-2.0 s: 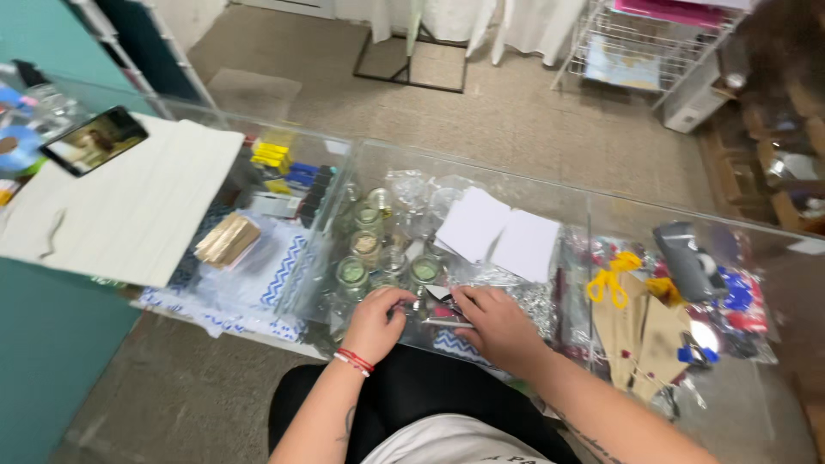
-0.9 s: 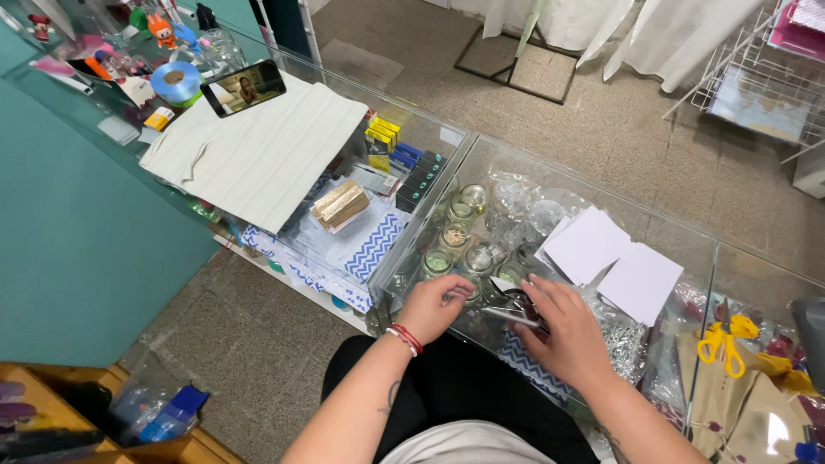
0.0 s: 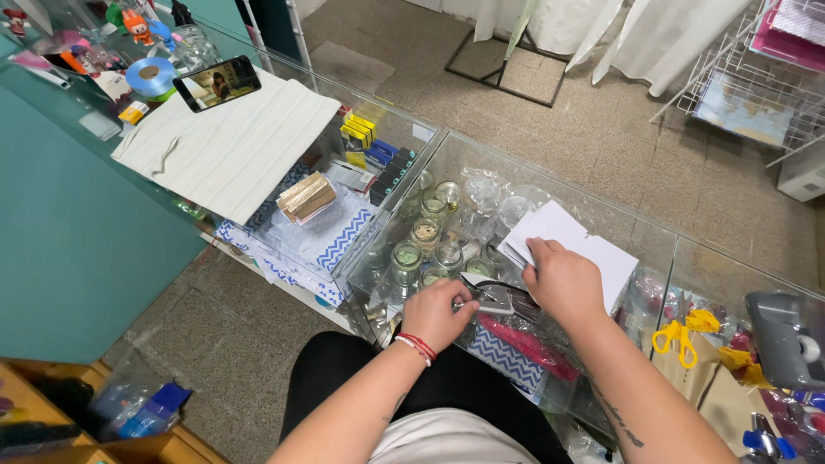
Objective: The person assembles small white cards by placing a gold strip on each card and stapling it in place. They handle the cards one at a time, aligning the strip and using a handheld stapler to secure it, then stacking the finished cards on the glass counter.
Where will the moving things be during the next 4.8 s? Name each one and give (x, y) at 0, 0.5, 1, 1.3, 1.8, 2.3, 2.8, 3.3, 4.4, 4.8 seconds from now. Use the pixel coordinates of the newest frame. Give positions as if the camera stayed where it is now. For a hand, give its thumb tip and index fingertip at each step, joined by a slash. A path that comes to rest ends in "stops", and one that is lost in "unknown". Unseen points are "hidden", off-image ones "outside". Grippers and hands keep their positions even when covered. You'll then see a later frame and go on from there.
small stack of white cards: (544, 232) (544, 232) (492, 245) (420, 264) (416, 263) (419, 262) (425, 253) (431, 259) (411, 257) (419, 258)
left hand: (476, 307)/(466, 302) (485, 317)/(480, 318) (443, 261)/(459, 268) (408, 255)/(407, 247) (404, 269)/(404, 252) (408, 271)/(410, 254) (419, 261)/(411, 236) (426, 267)/(419, 241) (405, 256)/(400, 243) (411, 266)/(404, 245)
right hand: (530, 268)/(531, 247) (541, 267)/(533, 245) (513, 268)/(492, 253) (455, 305)/(428, 282) (439, 295)/(446, 234) (442, 293)/(438, 232) (532, 266)/(535, 246) (536, 260)/(534, 247) (426, 304)/(426, 256) (420, 291)/(451, 237)

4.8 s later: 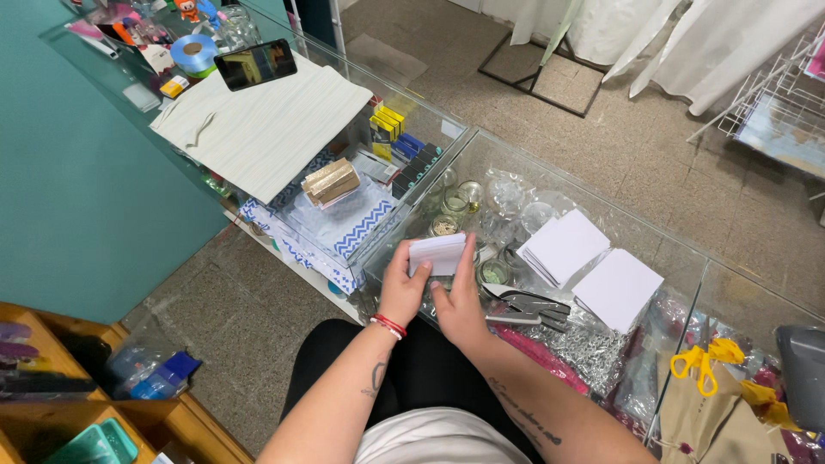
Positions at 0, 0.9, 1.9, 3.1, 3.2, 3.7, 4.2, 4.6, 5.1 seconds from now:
gold strip: hidden hidden hidden hidden hidden hidden (343, 179) (321, 148) (418, 230)
left hand: (428, 262)/(423, 240) (431, 270)/(427, 252) (332, 191)/(326, 174) (331, 192)/(327, 183) (334, 198)/(328, 181) (341, 197)/(332, 178) (338, 200)/(334, 175) (339, 161)/(320, 141) (425, 249)/(426, 220)
right hand: (435, 287)/(471, 236) (452, 268)/(449, 257) (450, 270)/(450, 251) (448, 270)/(446, 254) (449, 270)/(447, 254) (449, 268)/(448, 253) (448, 267)/(446, 251) (448, 267)/(445, 250) (443, 268)/(441, 244)

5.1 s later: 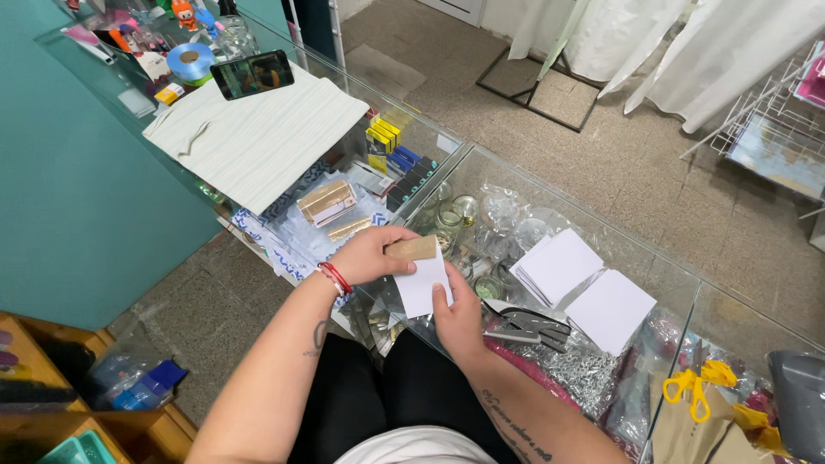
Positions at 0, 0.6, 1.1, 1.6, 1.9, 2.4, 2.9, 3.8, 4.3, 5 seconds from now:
small stack of white cards: (421, 280) (424, 284) (422, 287) (418, 290) (416, 271) (450, 292) (452, 298) (446, 296) (441, 299) (435, 263)
gold strip: (411, 249) (416, 258) (415, 261) (414, 265) (392, 248) (418, 285) (418, 290) (412, 305) (407, 307) (423, 296)
left hand: (418, 269)/(420, 239) (427, 279)/(420, 256) (427, 265)/(419, 261) (415, 276)/(412, 265) (403, 258)/(402, 250) (432, 278)/(434, 276) (432, 283)/(437, 279) (427, 290)/(430, 282) (426, 284)/(428, 279) (423, 286)/(421, 276)
right hand: (436, 288)/(434, 263) (437, 289)/(436, 264) (437, 289)/(435, 263) (433, 295)/(431, 266) (430, 295)/(456, 253) (413, 318)/(451, 249) (418, 316)/(440, 256) (423, 324)/(435, 268) (419, 326)/(440, 265) (442, 294)/(440, 288)

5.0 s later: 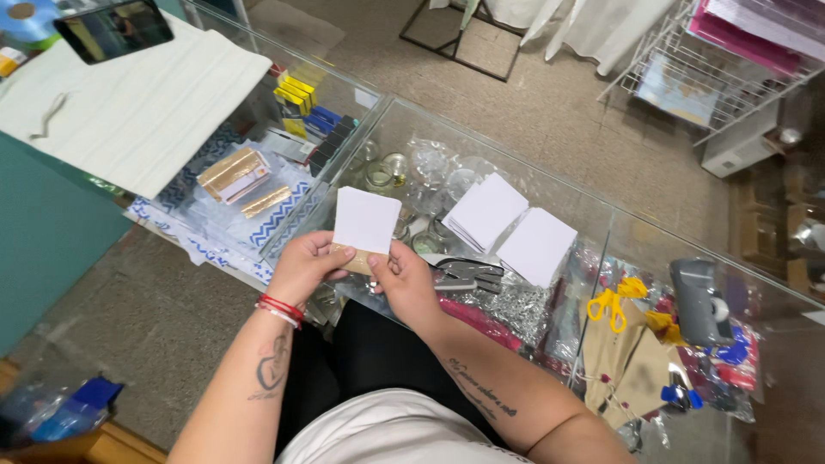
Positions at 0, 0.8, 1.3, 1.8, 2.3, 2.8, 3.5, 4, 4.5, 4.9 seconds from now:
metal plier stapler: (464, 275) (435, 259) (415, 248) (391, 255) (392, 265) (397, 265) (410, 251) (405, 249) (406, 240) (407, 231)
small stack of white cards: (365, 224) (357, 210) (346, 184) (324, 169) (334, 166) (345, 166) (358, 182) (368, 189) (369, 184) (374, 174)
gold strip: (357, 260) (368, 238) (372, 203) (353, 193) (365, 193) (377, 198) (388, 215) (397, 219) (389, 218) (390, 209)
left hand: (355, 250)/(353, 240) (356, 232)/(354, 229) (357, 202)/(356, 208) (338, 190)/(342, 194) (350, 192)/(351, 196) (358, 196)/(357, 191) (369, 213)/(364, 207) (379, 221)/(373, 216) (390, 229)/(375, 211) (444, 282)/(409, 233)
right hand: (375, 255)/(373, 249) (425, 275)/(436, 222) (452, 251)/(456, 216) (423, 265)/(428, 244) (408, 272)/(407, 269) (389, 293)/(391, 272) (401, 270)/(406, 249) (395, 260)/(407, 258) (391, 246)/(402, 252) (382, 237)/(395, 250)

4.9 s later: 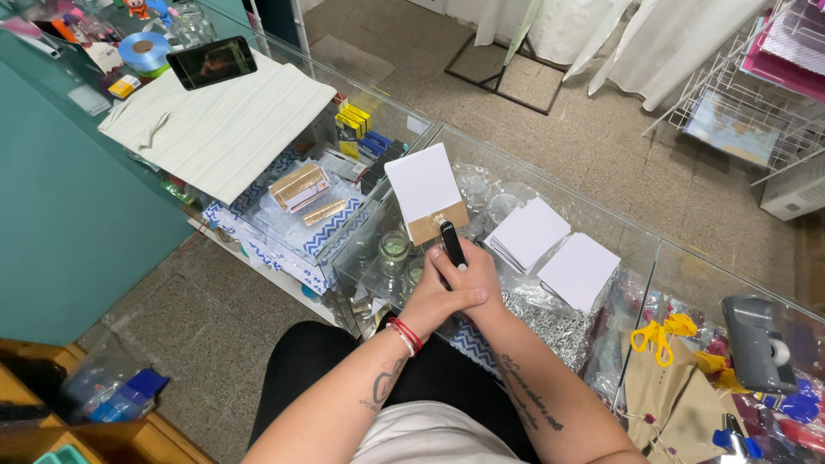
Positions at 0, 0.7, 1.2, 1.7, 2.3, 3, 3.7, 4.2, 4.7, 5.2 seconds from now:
metal plier stapler: (452, 245) (454, 249) (450, 258) (442, 261) (443, 268) (440, 272) (452, 284) stops
small stack of white cards: (425, 191) (429, 194) (422, 207) (402, 202) (389, 202) (429, 228) (424, 246) (428, 185) (421, 175) (421, 172)
gold strip: (437, 223) (440, 228) (436, 239) (421, 231) (405, 230) (399, 228) (414, 215) (431, 164) (416, 155) (416, 152)
left hand: (485, 295)/(453, 248) (480, 289)/(447, 262) (436, 245)/(437, 238) (416, 235)/(423, 241) (405, 231)/(402, 230) (405, 227)/(400, 224) (417, 213)/(407, 197) (397, 220)/(387, 205) (397, 222)/(391, 210) (396, 225)/(395, 217)
right hand: (429, 249)/(440, 262) (437, 256)/(446, 272) (438, 260)/(446, 279) (424, 272)/(435, 267) (435, 294)/(463, 266) (435, 293)/(459, 258) (428, 224)/(438, 195) (437, 172)/(451, 167) (431, 163)/(440, 165) (433, 165)/(439, 157)

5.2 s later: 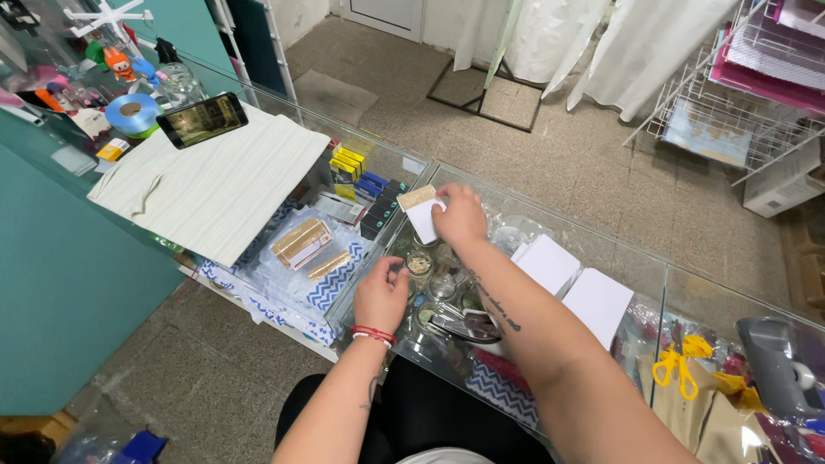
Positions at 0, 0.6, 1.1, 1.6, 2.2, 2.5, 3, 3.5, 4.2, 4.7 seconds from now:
metal plier stapler: (462, 325) (462, 325) (462, 325) (462, 325) (445, 327) (449, 318) (463, 309) (483, 321) stops
small stack of white cards: hidden (543, 267) (543, 270) (532, 281) (397, 301) (400, 304) (410, 294) (396, 299) stops
left hand: (404, 275)/(401, 265) (428, 297)/(424, 296) (426, 303)/(423, 305) (419, 291)/(419, 295) (406, 287)/(400, 282) (406, 293)/(390, 279) (413, 302)/(414, 283) (403, 295)/(394, 282) stops
right hand: (434, 208)/(440, 200) (533, 297)/(534, 274) (535, 298)/(532, 284) (554, 266)/(547, 256) (439, 348)/(433, 316) (454, 340)/(446, 308) (465, 326)/(465, 289) (527, 301)/(530, 278) (538, 293)/(532, 285) (541, 289)/(555, 259)

